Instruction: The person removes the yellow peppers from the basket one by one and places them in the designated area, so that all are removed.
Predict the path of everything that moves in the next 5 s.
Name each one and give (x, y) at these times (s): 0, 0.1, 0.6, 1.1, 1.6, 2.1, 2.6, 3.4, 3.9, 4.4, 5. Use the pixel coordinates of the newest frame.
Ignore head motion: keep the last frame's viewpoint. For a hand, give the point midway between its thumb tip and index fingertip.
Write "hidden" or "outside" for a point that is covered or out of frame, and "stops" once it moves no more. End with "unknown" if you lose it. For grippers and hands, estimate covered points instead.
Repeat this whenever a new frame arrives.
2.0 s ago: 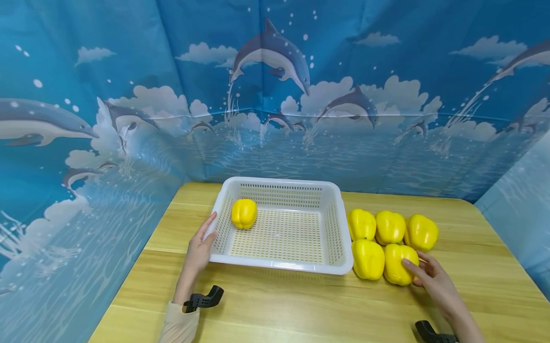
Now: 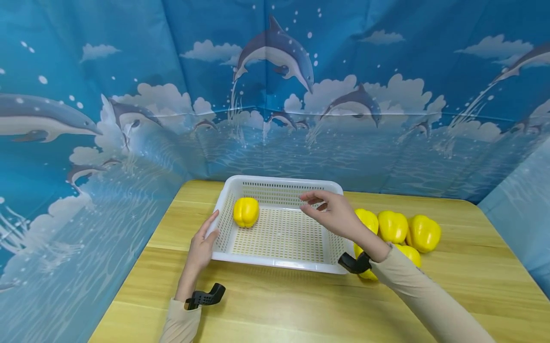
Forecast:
yellow bell pepper: (246, 212) (246, 212) (246, 212) (246, 212) (246, 212) (246, 212) (246, 213) (247, 216) (250, 215) (257, 207) (269, 203)
right hand: (309, 204) (300, 201) (270, 197) (260, 203) (254, 212) (256, 209) (256, 209) (256, 214) (259, 212) (266, 204) (278, 200)

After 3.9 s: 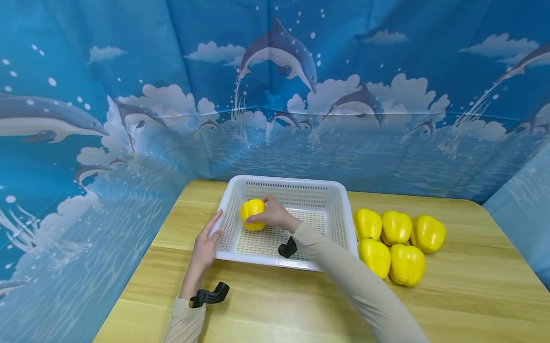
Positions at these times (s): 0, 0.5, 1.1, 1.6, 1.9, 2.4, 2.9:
yellow bell pepper: (253, 214) (260, 207) (272, 202) (296, 200) (320, 200) (376, 211) (423, 231)
right hand: (262, 212) (269, 203) (282, 199) (307, 195) (332, 196) (388, 206) (434, 226)

